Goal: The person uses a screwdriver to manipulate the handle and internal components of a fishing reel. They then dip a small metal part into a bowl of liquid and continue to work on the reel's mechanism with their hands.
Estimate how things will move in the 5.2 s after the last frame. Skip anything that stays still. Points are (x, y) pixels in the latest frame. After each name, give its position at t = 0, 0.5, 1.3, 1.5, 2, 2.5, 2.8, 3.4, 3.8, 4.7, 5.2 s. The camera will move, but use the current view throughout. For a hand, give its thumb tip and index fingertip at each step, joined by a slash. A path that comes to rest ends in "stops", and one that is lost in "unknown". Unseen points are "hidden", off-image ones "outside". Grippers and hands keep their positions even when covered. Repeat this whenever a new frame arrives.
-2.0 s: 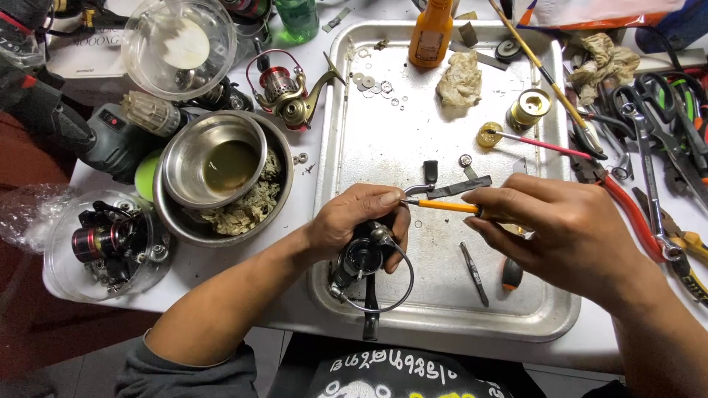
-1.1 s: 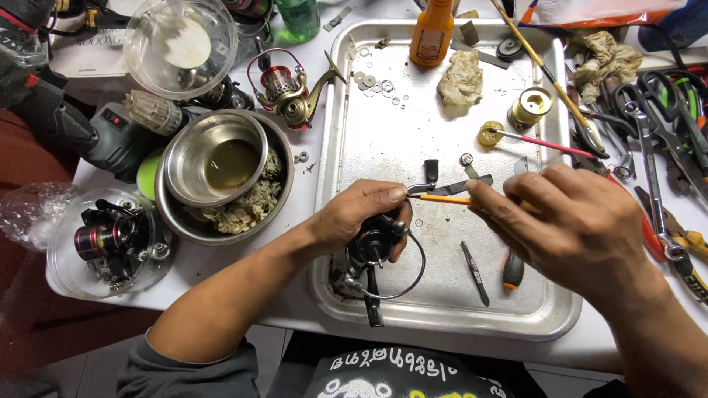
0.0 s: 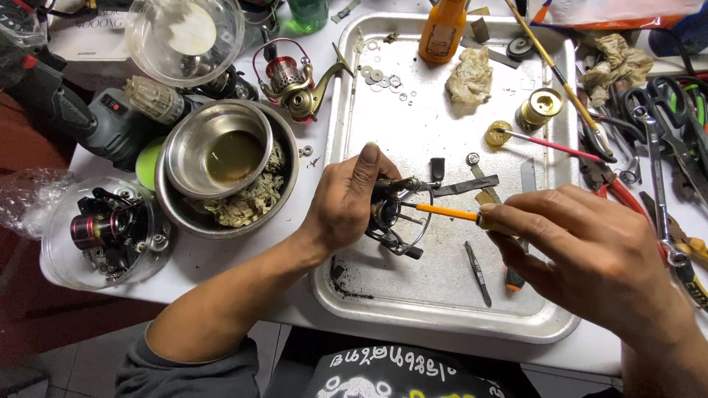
black spinning reel body: (384, 210) (387, 213) (394, 220) (394, 221) (399, 216) (403, 216) (400, 216) (399, 218) (398, 219) (380, 211) (389, 251)
orange-shaft screwdriver with yellow handle: (482, 219) (477, 220) (478, 242) (476, 240) (468, 236) (459, 240) (468, 236) (458, 243) (455, 244) (514, 229) (511, 225)
left hand: (371, 153)/(398, 191) (379, 162)/(400, 192) (390, 192)/(390, 201) (389, 207)/(389, 200) (392, 215)/(389, 196) (394, 218)/(390, 195) (392, 213)/(389, 193) (394, 223)/(389, 201) (393, 229)/(387, 202) (374, 149)/(393, 163) (425, 208)/(426, 209)
right hand: (490, 234)/(485, 209) (486, 239)/(481, 214) (466, 273)/(485, 230) (473, 263)/(483, 241) (470, 249)/(474, 240) (461, 244)/(468, 263) (457, 256)/(470, 238) (454, 257)/(446, 245) (456, 251)/(444, 253) (513, 238)/(519, 237) (509, 241)/(507, 229)

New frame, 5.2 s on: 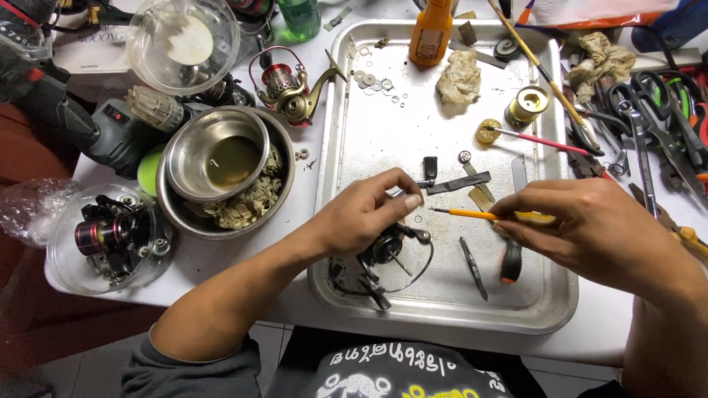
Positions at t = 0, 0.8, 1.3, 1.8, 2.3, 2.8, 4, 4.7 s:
black spinning reel body: (383, 245) (384, 262) (382, 264) (376, 266) (380, 262) (383, 205) (390, 215) (388, 211)
orange-shaft screwdriver with yellow handle: (500, 217) (499, 219) (499, 222) (500, 223) (494, 223) (511, 216) (476, 229) (474, 231)
left hand: (416, 202)/(418, 205) (418, 213)/(418, 240) (419, 219)/(412, 247) (417, 220)/(410, 251) (422, 221)/(414, 250) (375, 144)/(403, 187) (395, 187)/(394, 193) (399, 201)/(388, 196)
right hand: (499, 232)/(497, 221) (500, 235)/(489, 217) (500, 239)/(487, 219) (492, 234)/(487, 219) (492, 241)/(485, 222) (516, 238)/(515, 213) (493, 249)/(479, 228) (477, 253)/(488, 231)

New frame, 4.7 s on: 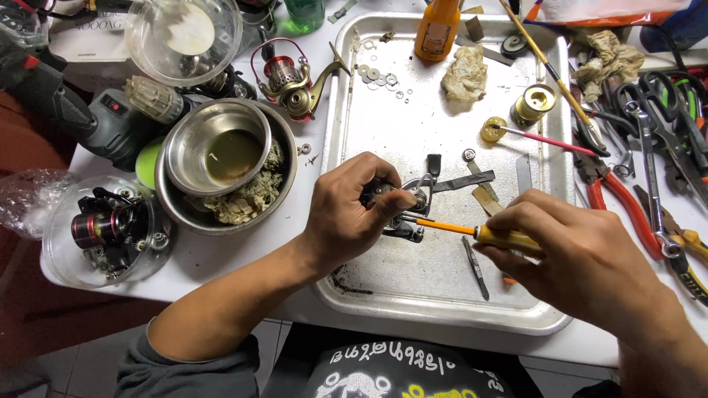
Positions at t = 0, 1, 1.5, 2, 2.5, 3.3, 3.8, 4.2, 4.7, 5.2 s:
black spinning reel body: (394, 210) (386, 198) (384, 196) (384, 198) (386, 198) (386, 201) (391, 209) (389, 206) (396, 211) (396, 204)
orange-shaft screwdriver with yellow handle: (480, 232) (463, 222) (460, 219) (457, 223) (458, 231) (457, 235) (451, 243) (450, 247) (448, 245) (438, 232)
left hand: (406, 201)/(393, 195) (405, 211)/(381, 187) (401, 208)/(380, 185) (401, 204)/(385, 185) (401, 206)/(383, 187) (405, 211)/(386, 190) (404, 234)/(389, 195) (401, 223)/(389, 191) (404, 240)/(394, 198) (401, 218)/(392, 191)
right hand: (482, 254)/(494, 233) (460, 240)/(465, 218) (463, 229)/(466, 221) (462, 228)/(458, 224) (449, 247)/(448, 241) (442, 260)/(433, 225) (446, 254)/(422, 240) (446, 265)/(429, 238) (446, 254)/(425, 242) (445, 252)/(431, 230)

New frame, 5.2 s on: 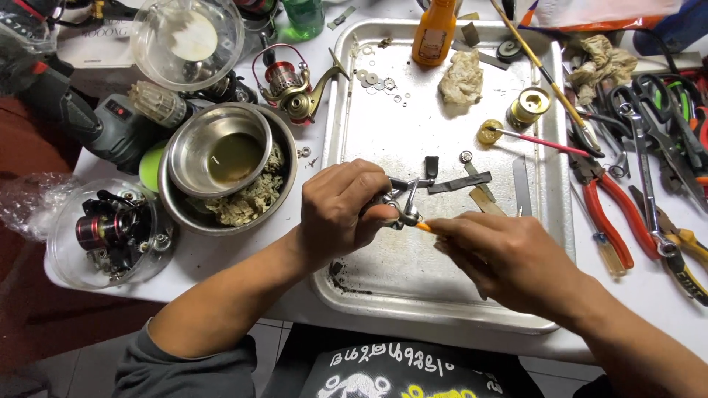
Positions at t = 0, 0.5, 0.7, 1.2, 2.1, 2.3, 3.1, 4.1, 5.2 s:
black spinning reel body: (392, 202) (388, 205) (375, 199) (382, 211) (382, 215) stops
orange-shaft screwdriver with yellow handle: (434, 230) (444, 242) (469, 226) (475, 214) (462, 217) (455, 217) (446, 221) (454, 233) (440, 236)
left hand: (395, 215)/(387, 189) (386, 228)/(386, 193) (346, 172)/(369, 171) (365, 148)/(396, 193) (375, 148)/(402, 208) (379, 154)/(398, 209) (396, 170)/(363, 213) (383, 157)/(371, 209) (386, 162)/(369, 212)
right hand: (441, 250)/(427, 229) (446, 243)/(418, 239) (469, 234)/(446, 222) (480, 233)/(473, 210) (479, 228)/(462, 213) (481, 259)/(461, 215) (462, 235)/(444, 218) (468, 244)/(455, 231) (461, 256)/(439, 234)

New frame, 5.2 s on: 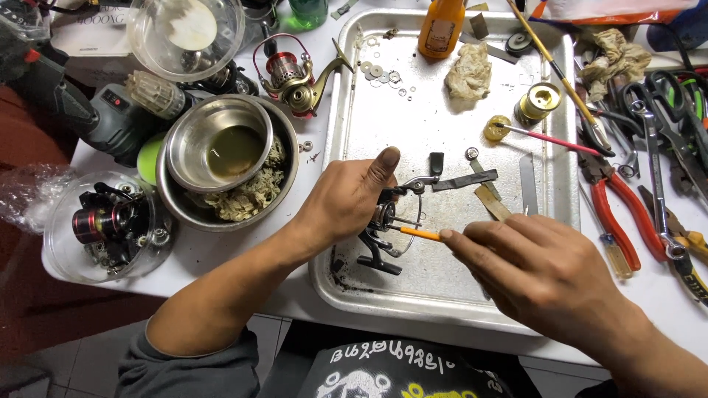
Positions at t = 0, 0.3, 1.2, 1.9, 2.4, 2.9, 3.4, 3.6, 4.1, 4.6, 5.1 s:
black spinning reel body: (383, 217) (383, 218) (378, 175) (414, 180) (436, 208) (444, 237) (439, 201) (436, 221) (461, 217) (440, 200) (458, 230)
orange-shaft screwdriver with yellow handle: (447, 238) (459, 247) (473, 226) (493, 183) (486, 158) stops
left hand: (392, 159)/(373, 210) (395, 170)/(367, 206) (365, 118)/(397, 146) (433, 210)/(423, 145) (394, 215)/(450, 156) (418, 259)/(449, 189) (426, 230)/(443, 162) (418, 237)/(456, 174) (408, 180)/(427, 145) (420, 220)/(445, 158) (413, 186)/(425, 148)
right hand: (468, 258)/(446, 235) (460, 260)/(438, 224) (475, 245)/(478, 228) (482, 192)/(460, 199) (507, 178)/(467, 204) (515, 189)/(478, 219) (519, 183)/(480, 197) (520, 191)/(479, 214) (539, 179)/(512, 202) (510, 176)/(481, 199) (539, 194)/(506, 222)

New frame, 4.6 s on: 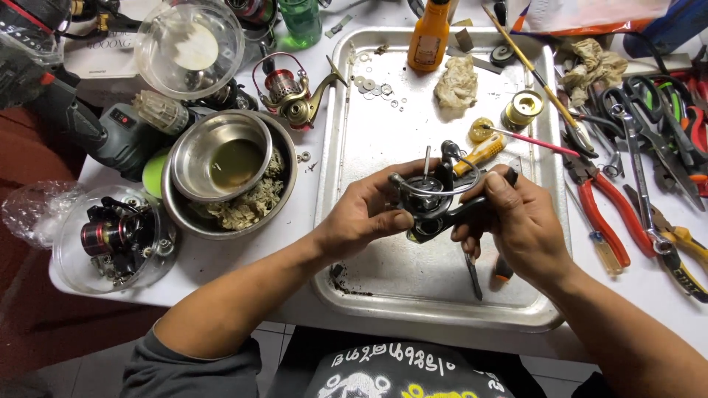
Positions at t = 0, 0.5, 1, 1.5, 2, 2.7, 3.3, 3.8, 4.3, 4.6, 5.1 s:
black spinning reel body: (428, 202) (446, 229) (429, 198) (435, 213) (433, 193) (346, 134) (346, 125) (346, 127) (380, 154) (395, 170) (401, 178)
metal reel crank handle with black knob: (427, 173) (427, 173) (427, 173) (427, 173) (427, 173) (427, 173) (386, 192) (441, 156) (452, 198) (458, 190) (448, 200)
left hand: (409, 220)/(432, 163) (403, 190)/(412, 154) (405, 220)/(424, 152) (400, 189)/(407, 133) (378, 177)/(415, 144) (329, 128)/(346, 93) (342, 138)/(343, 83) (335, 145)/(335, 73) (371, 157)/(390, 122) (388, 180)/(412, 148) (407, 207)/(421, 161)
right hand: (492, 177)/(468, 200) (517, 192)/(490, 220) (496, 177)/(470, 198) (510, 182)/(481, 204) (504, 172)/(472, 194) (572, 127)/(514, 166) (408, 207)/(397, 186) (460, 175)/(454, 136) (455, 189)/(442, 184) (463, 198)/(468, 178) (443, 210)/(459, 185)

